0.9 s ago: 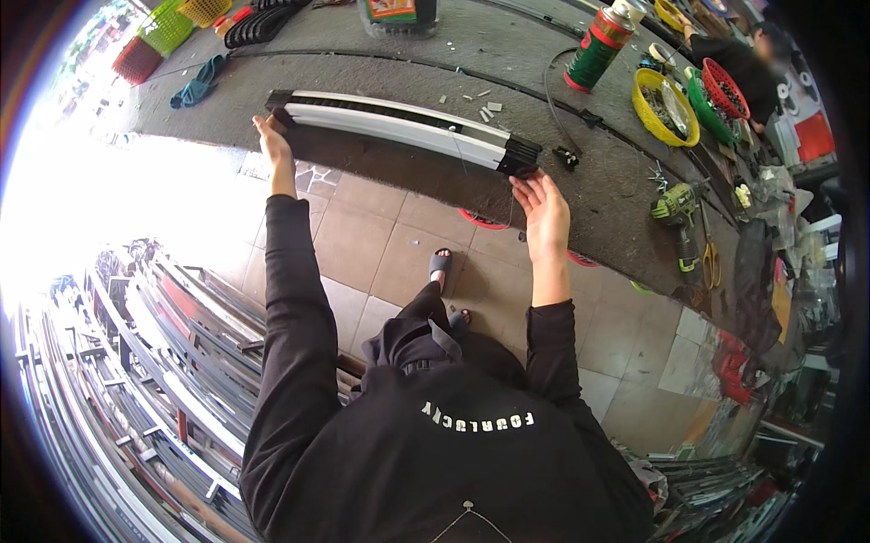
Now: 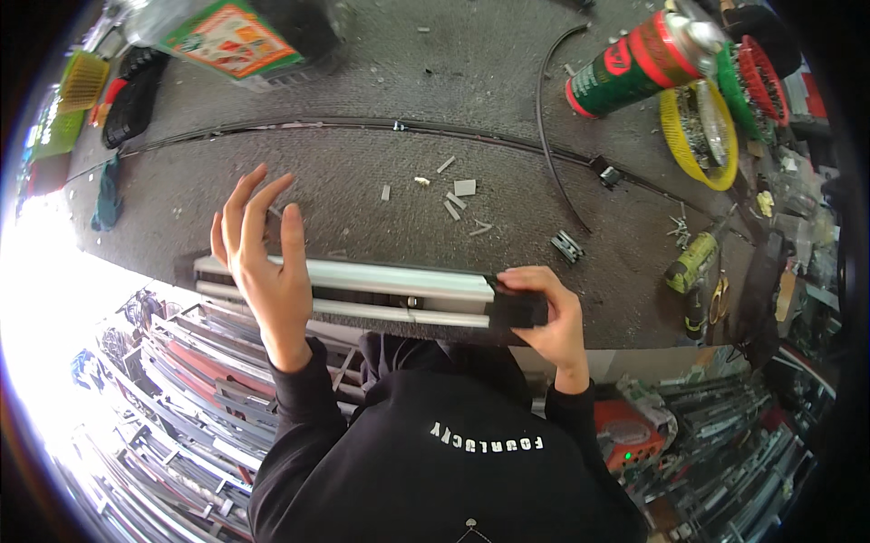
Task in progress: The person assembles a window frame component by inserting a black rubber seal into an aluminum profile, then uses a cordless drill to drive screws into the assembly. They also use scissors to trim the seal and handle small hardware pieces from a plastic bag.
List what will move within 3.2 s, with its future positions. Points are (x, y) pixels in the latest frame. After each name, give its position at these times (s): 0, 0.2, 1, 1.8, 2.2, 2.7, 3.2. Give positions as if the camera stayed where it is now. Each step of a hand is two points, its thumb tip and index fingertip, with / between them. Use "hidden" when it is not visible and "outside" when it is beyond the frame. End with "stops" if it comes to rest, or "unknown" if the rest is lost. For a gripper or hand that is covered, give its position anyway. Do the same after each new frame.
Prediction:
aluminum profile assembly with black end caps: (370, 296) (369, 289) (382, 285) (596, 453) (596, 453) (596, 453) hidden
left hand: (296, 209)/(285, 181) (319, 218)/(308, 200) (326, 238)/(307, 239) (696, 370)/(693, 353) (684, 397)/(683, 393) (734, 416)/(734, 406) unknown
right hand: (502, 325)/(508, 283) (502, 337)/(499, 292) (540, 274)/(447, 243) (650, 396)/(635, 390) (647, 383)/(635, 376) (694, 407)/(692, 389) unknown

